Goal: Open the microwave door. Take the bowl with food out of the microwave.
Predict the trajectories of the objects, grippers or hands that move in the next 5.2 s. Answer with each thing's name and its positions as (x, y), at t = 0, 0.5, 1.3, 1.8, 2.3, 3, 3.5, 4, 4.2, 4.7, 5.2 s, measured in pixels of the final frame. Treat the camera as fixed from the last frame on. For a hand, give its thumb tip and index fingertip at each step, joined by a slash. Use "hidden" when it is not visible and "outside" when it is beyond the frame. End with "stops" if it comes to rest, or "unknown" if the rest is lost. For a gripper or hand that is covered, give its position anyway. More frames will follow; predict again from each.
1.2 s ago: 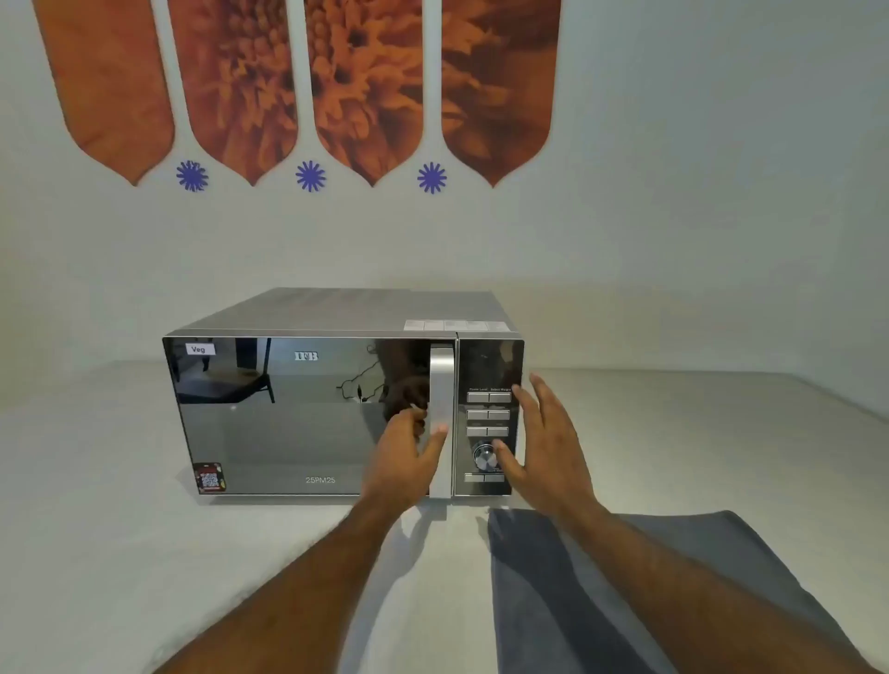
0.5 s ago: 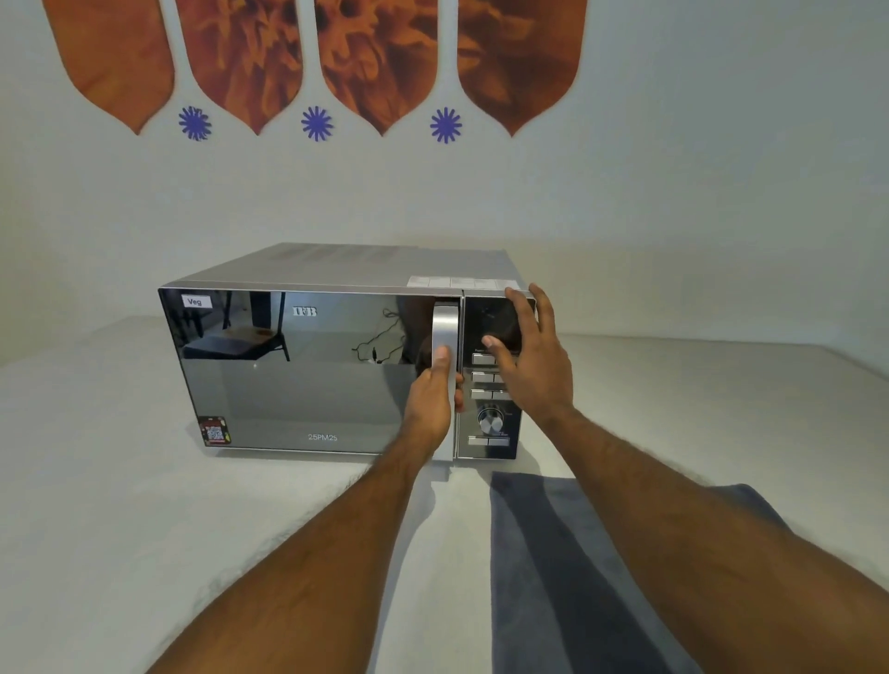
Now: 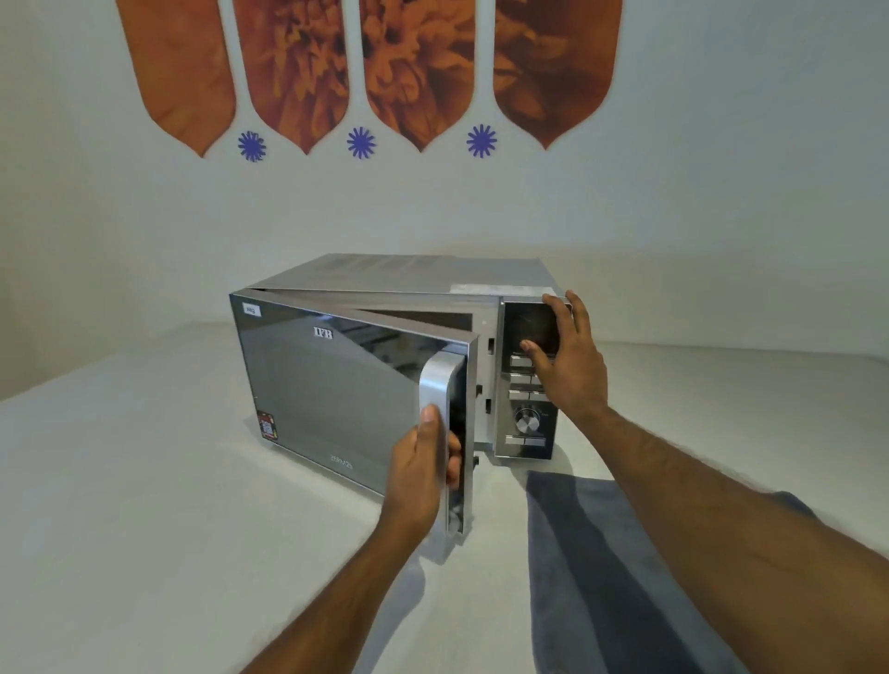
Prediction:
microwave door: (347, 406) (280, 458) (165, 478) (180, 457) stops
glass bowl of orange food: hidden (391, 365) (391, 365) (391, 365) (391, 365) (393, 365) (396, 365) (400, 374) (403, 394) (443, 471) (560, 525)
left hand: (429, 418)/(459, 452) (194, 522)/(276, 527) outside/(11, 629) (301, 588)/(291, 582) (365, 395)/(359, 398) (371, 347)/(361, 356) (374, 347)/(370, 352) (374, 364)/(374, 360) (375, 387)/(371, 377) (409, 453)/(414, 456) (532, 501)/(540, 482)
right hand: (522, 343)/(547, 298) (523, 347)/(549, 298) (522, 348)/(548, 297) (464, 440)/(478, 406) (405, 403)/(422, 379) (403, 349)/(424, 345) (407, 341)/(423, 345) (421, 350)/(417, 354) (429, 361)/(422, 361) (475, 437)/(466, 439) (604, 486)/(576, 487)

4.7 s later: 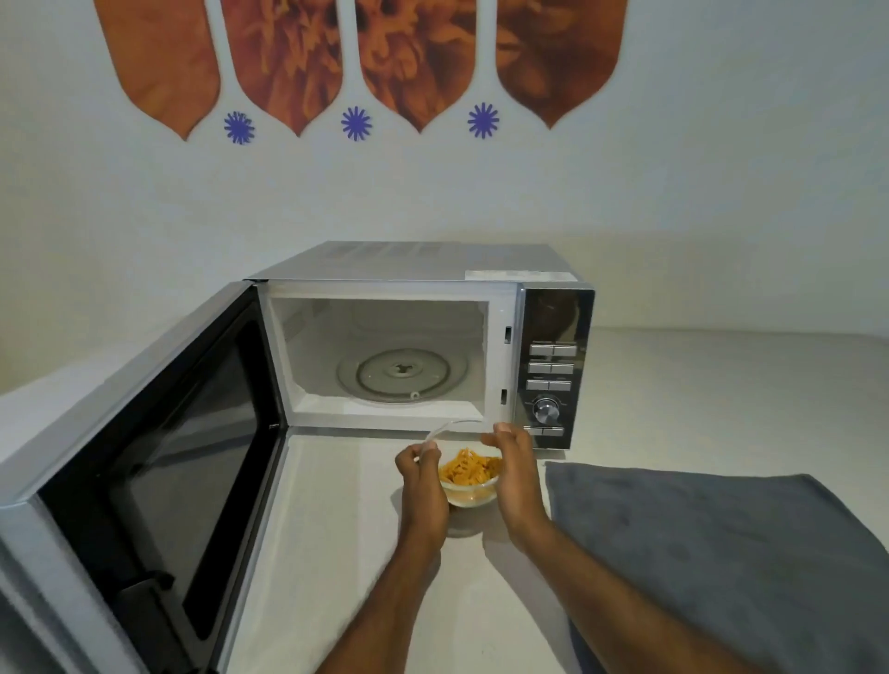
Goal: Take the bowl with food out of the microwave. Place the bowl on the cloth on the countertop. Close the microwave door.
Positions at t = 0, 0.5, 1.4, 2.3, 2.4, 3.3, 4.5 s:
microwave door: (174, 466) (174, 466) (174, 466) (174, 466) (174, 466) (273, 474) (365, 382)
glass bowl of orange food: (467, 467) (588, 516) (694, 531) stops
left hand: (428, 448)/(433, 451) (559, 494)/(566, 474) (640, 479)/(654, 486) (415, 573)/(416, 526) (370, 610)/(365, 562) (244, 620)/(168, 541) (488, 449)/(482, 392)
right hand: (496, 429)/(487, 432) (633, 476)/(603, 477) (750, 494)/(716, 493) (457, 560)/(458, 539) (411, 581)/(411, 555) outside/(239, 635) (475, 473)/(479, 446)

